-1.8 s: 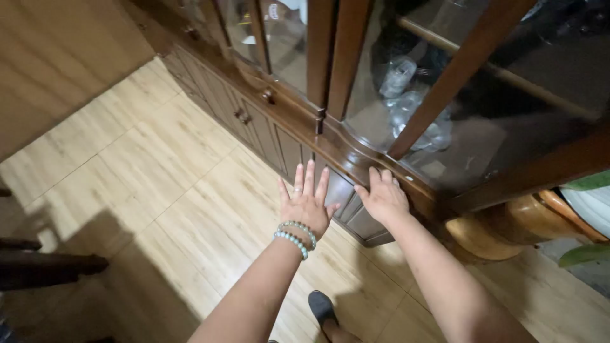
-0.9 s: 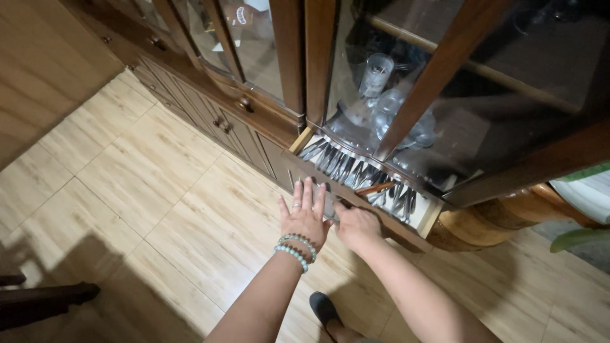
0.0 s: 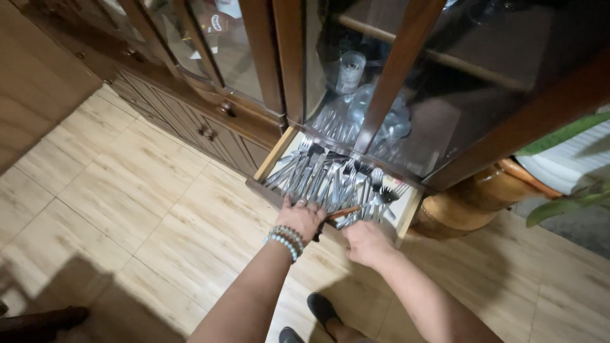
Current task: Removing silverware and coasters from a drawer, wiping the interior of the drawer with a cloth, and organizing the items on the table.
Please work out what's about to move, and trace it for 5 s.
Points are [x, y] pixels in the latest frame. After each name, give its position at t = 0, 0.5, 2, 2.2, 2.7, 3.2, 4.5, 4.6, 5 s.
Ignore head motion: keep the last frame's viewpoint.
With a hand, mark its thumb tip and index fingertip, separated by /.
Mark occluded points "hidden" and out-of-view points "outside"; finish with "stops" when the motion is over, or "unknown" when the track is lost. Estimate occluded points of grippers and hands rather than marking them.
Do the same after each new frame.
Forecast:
bunch of forks: [351, 192] [351, 192] [350, 209] [348, 211] [346, 211] [346, 207] [339, 201] stops
left hand: [314, 218]/[320, 208] [309, 234]/[317, 225] [320, 215]/[315, 201] [329, 221]/[316, 199] [341, 223]/[317, 208] [344, 213]/[329, 211] [339, 209]/[329, 209] [339, 210]/[330, 211] [346, 208]/[330, 211]
right hand: [352, 251]/[350, 243] [345, 264]/[344, 254] [364, 229]/[379, 219] [361, 230]/[373, 220] [352, 228]/[361, 221] [346, 229]/[349, 235] [347, 210]/[340, 208] [348, 210]/[340, 208] [350, 205]/[342, 208]

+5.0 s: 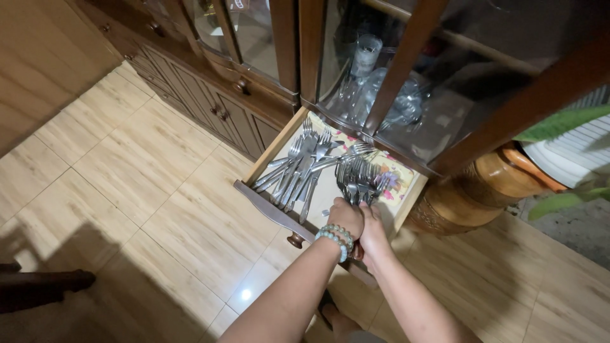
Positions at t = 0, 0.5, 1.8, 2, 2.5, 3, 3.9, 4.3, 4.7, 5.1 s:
bunch of forks: [356, 194] [351, 193] outside outside outside outside outside hidden hidden hidden
bunch of forks and knives: [297, 170] [297, 170] [297, 170] [297, 170] [297, 170] [297, 170] [297, 170] [297, 170] [293, 180] [300, 186]
left hand: [359, 205]/[342, 207] [352, 201]/[340, 204] outside outside outside outside [26, 335]/outside [228, 227]/[218, 202] [276, 194]/[266, 180] [278, 190]/[283, 172]
right hand: [364, 203]/[355, 205] [360, 200]/[353, 199] outside outside outside outside [28, 310]/[28, 294] [264, 215]/[263, 204] [329, 207]/[328, 202] [322, 201]/[321, 196]

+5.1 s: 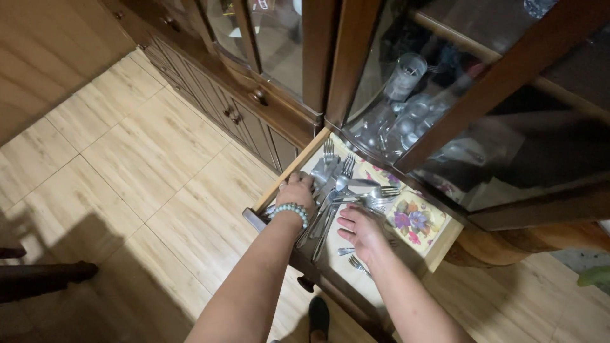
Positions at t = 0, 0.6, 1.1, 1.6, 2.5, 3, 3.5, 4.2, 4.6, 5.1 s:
bunch of forks and knives: [324, 193] [325, 198] [320, 200] [317, 199] [320, 201] [320, 199] [264, 221] outside outside outside
left hand: [305, 198]/[310, 179] [306, 191]/[305, 187] [309, 208]/[291, 195] [313, 209]/[296, 205] [313, 201]/[309, 202] [312, 200]/[310, 204] [260, 221]/[261, 225] outside outside outside
right hand: [348, 211]/[346, 205] [345, 210]/[346, 203] [332, 208]/[336, 199] [319, 207]/[320, 199] [318, 200]/[315, 201] [320, 197]/[324, 201] [266, 217]/[274, 219] outside outside outside

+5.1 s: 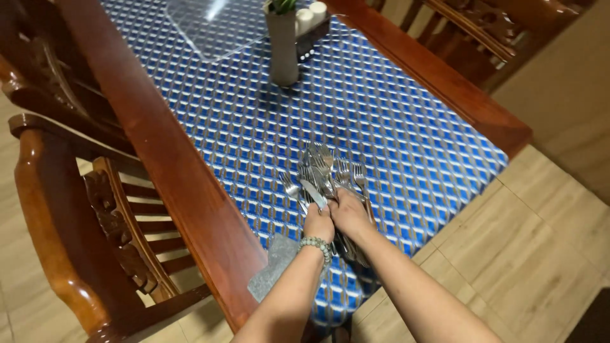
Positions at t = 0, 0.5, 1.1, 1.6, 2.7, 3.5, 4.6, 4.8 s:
small silver fork: hidden hidden hidden hidden outside outside outside [399, 295]
small silver fork: hidden hidden hidden hidden outside outside outside [400, 313]
left hand: [326, 206]/[324, 207] [327, 210]/[308, 196] [354, 234]/[338, 208] [468, 325]/[472, 293] outside outside outside [391, 279]/[385, 260]
right hand: [330, 200]/[335, 194] [344, 181]/[347, 162] [371, 202]/[382, 180] [484, 296]/[500, 280] outside outside outside [405, 305]/[407, 294]

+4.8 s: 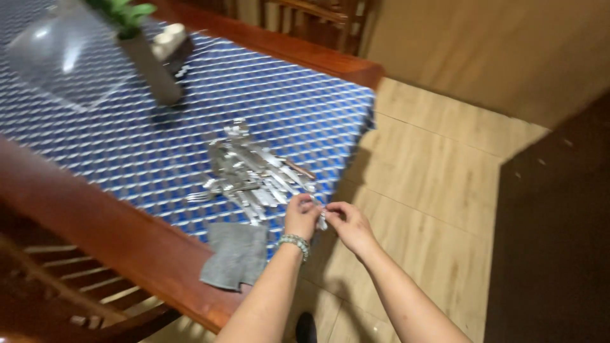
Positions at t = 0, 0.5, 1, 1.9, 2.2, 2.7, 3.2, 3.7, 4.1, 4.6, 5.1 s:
left hand: [319, 207]/[310, 197] [253, 180]/[241, 170] [319, 182]/[323, 160] outside outside outside outside outside outside outside outside
right hand: [327, 214]/[328, 208] [267, 190]/[267, 178] [332, 184]/[333, 173] outside outside outside outside outside outside outside outside

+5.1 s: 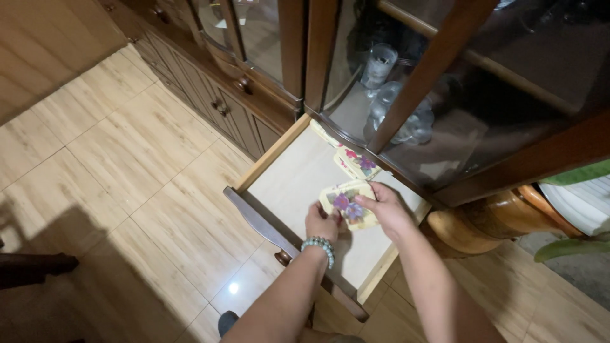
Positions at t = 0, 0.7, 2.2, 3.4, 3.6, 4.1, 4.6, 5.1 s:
stack of floral coasters: [350, 205] [312, 196] outside outside outside hidden hidden hidden
stack of floral coasters: [356, 163] [356, 163] [356, 163] [356, 163] [356, 163] [356, 163] [356, 163] [338, 176]
left hand: [335, 211]/[326, 204] [296, 204]/[289, 186] outside outside [26, 289]/[26, 270] [252, 221]/[258, 204] [282, 213]/[286, 201] [288, 209]/[291, 199]
right hand: [355, 198]/[354, 188] [326, 203]/[330, 187] outside outside [41, 262]/[45, 245] [330, 208]/[333, 198] [359, 192]/[356, 190] [353, 180]/[351, 178]

